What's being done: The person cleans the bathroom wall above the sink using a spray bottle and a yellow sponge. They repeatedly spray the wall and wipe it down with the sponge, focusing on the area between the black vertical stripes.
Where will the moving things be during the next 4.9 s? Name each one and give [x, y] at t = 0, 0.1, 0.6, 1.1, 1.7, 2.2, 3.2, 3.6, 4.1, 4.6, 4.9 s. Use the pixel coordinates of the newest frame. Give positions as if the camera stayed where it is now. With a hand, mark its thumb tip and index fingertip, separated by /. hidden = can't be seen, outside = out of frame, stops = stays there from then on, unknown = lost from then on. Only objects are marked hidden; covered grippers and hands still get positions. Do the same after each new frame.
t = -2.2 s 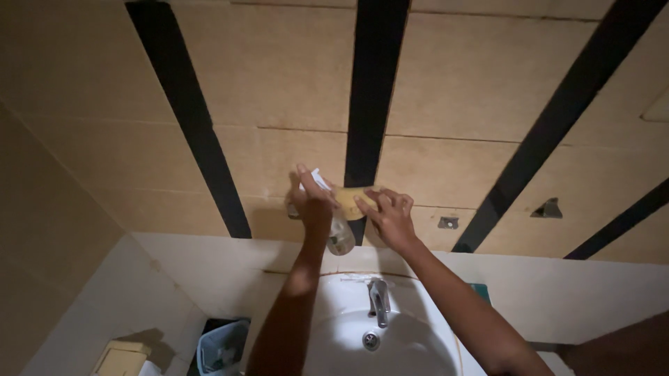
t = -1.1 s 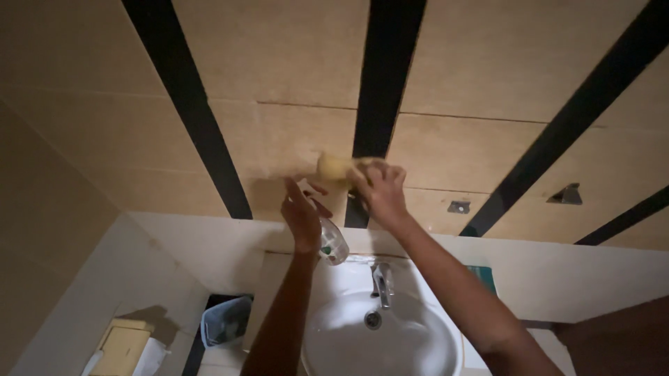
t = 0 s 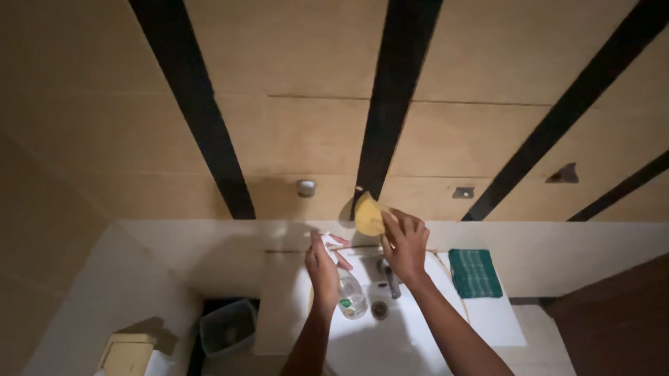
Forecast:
clear spray bottle: [346, 284] [345, 285] [340, 277] [350, 274] [347, 276] [341, 269] [286, 238] [273, 198] [306, 148] [321, 142] [311, 159]
yellow sponge: [372, 215] [371, 219] [382, 215] [398, 189] [354, 206] [365, 177] [340, 101] [330, 153] [354, 158] [367, 159] [400, 41]
left hand: [312, 234]/[341, 244] [310, 236]/[340, 247] [313, 232]/[341, 240] [316, 226]/[345, 243] [317, 230]/[339, 239] [310, 221]/[335, 233] [266, 187]/[294, 202] [242, 137]/[283, 154] [267, 67]/[313, 93] [270, 60]/[317, 86] [264, 86]/[309, 108]
right hand: [384, 238]/[383, 212] [383, 241]/[384, 215] [391, 235]/[394, 211] [408, 211]/[414, 188] [367, 218]/[356, 205] [380, 195]/[374, 177] [360, 123]/[350, 93] [348, 173]/[334, 151] [368, 173]/[354, 152] [378, 177]/[368, 155] [413, 85]/[424, 40]

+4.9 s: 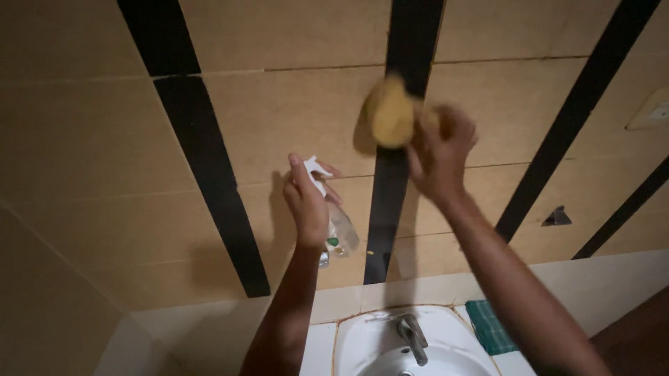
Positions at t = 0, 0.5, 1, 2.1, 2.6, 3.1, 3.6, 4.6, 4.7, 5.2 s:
clear spray bottle: [334, 216] [321, 227] [310, 237] [290, 241] [292, 240] [284, 251] [282, 261] [298, 303] [297, 304] [291, 315]
yellow sponge: [397, 113] [344, 152] [346, 113] [366, 100] [309, 179] [315, 103] [318, 222] [323, 185] [314, 201] [314, 219]
left hand: [291, 159]/[327, 173] [274, 174]/[313, 183] [266, 181]/[304, 193] [245, 187]/[283, 200] [247, 190]/[285, 199] [238, 198]/[277, 208] [237, 207]/[278, 220] [255, 252]/[291, 262] [255, 251]/[291, 264] [251, 264]/[285, 274]
right hand: [412, 145]/[417, 111] [365, 176]/[351, 153] [365, 138]/[354, 107] [382, 134]/[380, 99] [338, 195]/[321, 175] [339, 133]/[326, 97] [342, 236]/[324, 217] [342, 208]/[330, 183] [334, 223]/[322, 202] [337, 230]/[320, 213]

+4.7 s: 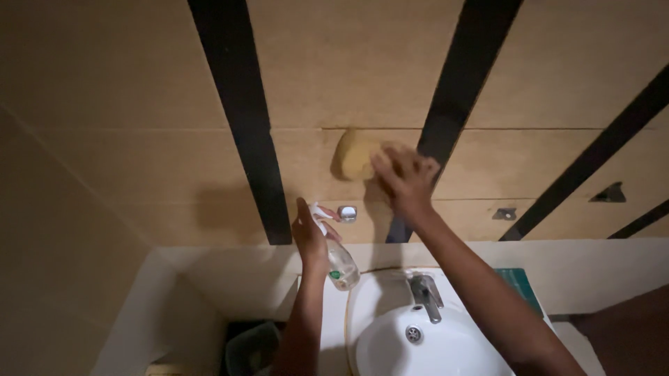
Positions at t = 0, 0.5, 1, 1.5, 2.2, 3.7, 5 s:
clear spray bottle: [337, 256] [330, 265] [323, 275] [334, 278] [341, 272] [310, 281] [310, 295]
yellow sponge: [363, 155] [359, 173] [345, 203] [386, 168] [382, 163] [309, 203] [361, 223]
left hand: [298, 201]/[331, 216] [293, 213]/[325, 226] [289, 221]/[318, 233] [300, 226]/[328, 249] [304, 223]/[335, 239] [269, 235]/[301, 246] [277, 245]/[307, 259]
right hand: [380, 179]/[373, 156] [382, 186]/[368, 168] [367, 218]/[350, 200] [404, 189]/[397, 163] [398, 186]/[393, 160] [325, 220]/[310, 203] [375, 237]/[362, 221]

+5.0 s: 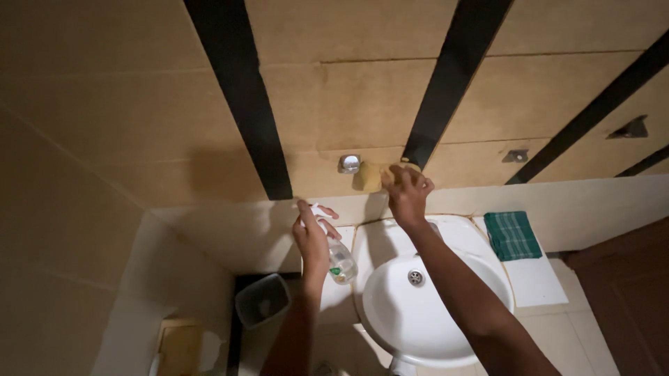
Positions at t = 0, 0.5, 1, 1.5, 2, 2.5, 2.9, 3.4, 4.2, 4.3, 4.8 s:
clear spray bottle: [336, 251] [328, 256] [310, 254] [308, 242] [304, 226] [301, 223] [292, 225] [289, 224] [276, 219] [281, 217] [282, 168]
yellow sponge: [378, 176] [353, 188] [365, 118] [369, 103] [358, 96] [304, 69] [295, 174] [279, 77] [284, 130] [291, 100] [312, 75]
left hand: [299, 204]/[329, 216] [292, 210]/[322, 220] [270, 207]/[298, 218] [268, 193]/[300, 213] [254, 181]/[293, 190] [248, 180]/[287, 186] [237, 184]/[276, 189] [234, 182]/[275, 187] [216, 176]/[263, 178] [220, 173]/[265, 176] [216, 111]/[268, 120]
right hand: [393, 190]/[380, 174] [368, 199]/[358, 184] [375, 146]/[378, 124] [377, 139]/[383, 106] [370, 131]/[373, 96] [328, 105]/[320, 66] [318, 184]/[299, 170] [318, 100]/[299, 75] [316, 147]/[292, 121] [330, 116]/[311, 91] [348, 100]/[327, 68]

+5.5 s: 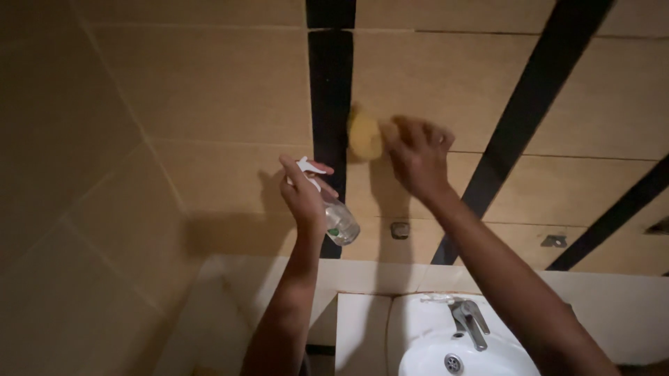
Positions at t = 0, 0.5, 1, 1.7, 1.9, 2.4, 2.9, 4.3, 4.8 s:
clear spray bottle: [333, 212] [316, 236] [314, 269] [320, 302] [316, 308] [305, 308] [300, 305] [340, 340] [398, 373]
yellow sponge: [369, 135] [316, 138] [323, 212] [368, 240] [360, 229] [316, 212] [319, 249] [398, 288] [459, 318]
left hand: [283, 159]/[321, 169] [265, 185]/[304, 195] [270, 219]/[302, 227] [273, 258]/[308, 271] [271, 265]/[306, 272] [259, 267]/[295, 271] [261, 266]/[292, 271] [316, 299]/[335, 305] [369, 327]/[386, 331]
right hand: [393, 148]/[383, 127] [339, 160]/[329, 139] [342, 232]/[328, 210] [376, 269]/[380, 241] [368, 253]/[373, 225] [337, 228]/[326, 211] [340, 262]/[325, 248] [406, 311]/[406, 289] [467, 344]/[473, 319]

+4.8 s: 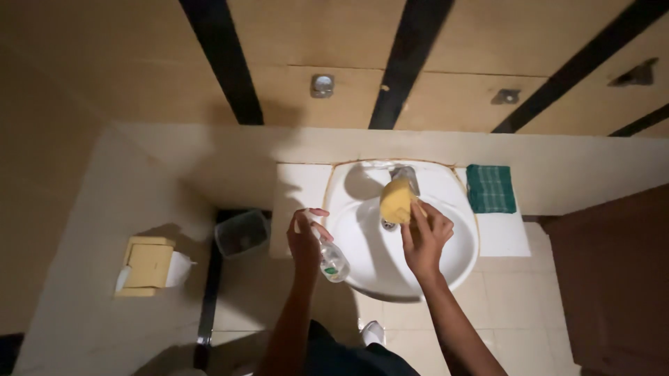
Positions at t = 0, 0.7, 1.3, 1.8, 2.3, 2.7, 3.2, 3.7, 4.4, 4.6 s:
clear spray bottle: [328, 254] [386, 280] [406, 279] [411, 210] [406, 187] [409, 189] [423, 193] [453, 195] [463, 205] [455, 209]
yellow sponge: [398, 201] [450, 216] [456, 212] [462, 184] [454, 166] [452, 166] [472, 169] [478, 156] [456, 158] [456, 151]
left hand: [300, 213]/[321, 216] [347, 239]/[365, 236] [370, 234]/[392, 230] [369, 166]/[401, 172] [377, 140]/[403, 158] [385, 139]/[406, 166] [410, 140]/[424, 167] [423, 148]/[444, 160] [423, 166]/[448, 175] [410, 171]/[436, 175]
right hand: [403, 225]/[411, 202] [456, 239]/[467, 214] [461, 237]/[475, 211] [463, 209]/[478, 184] [454, 191]/[468, 166] [452, 190]/[468, 165] [469, 193]/[487, 167] [488, 170]/[487, 156] [468, 173]/[459, 160] [464, 165]/[461, 151]

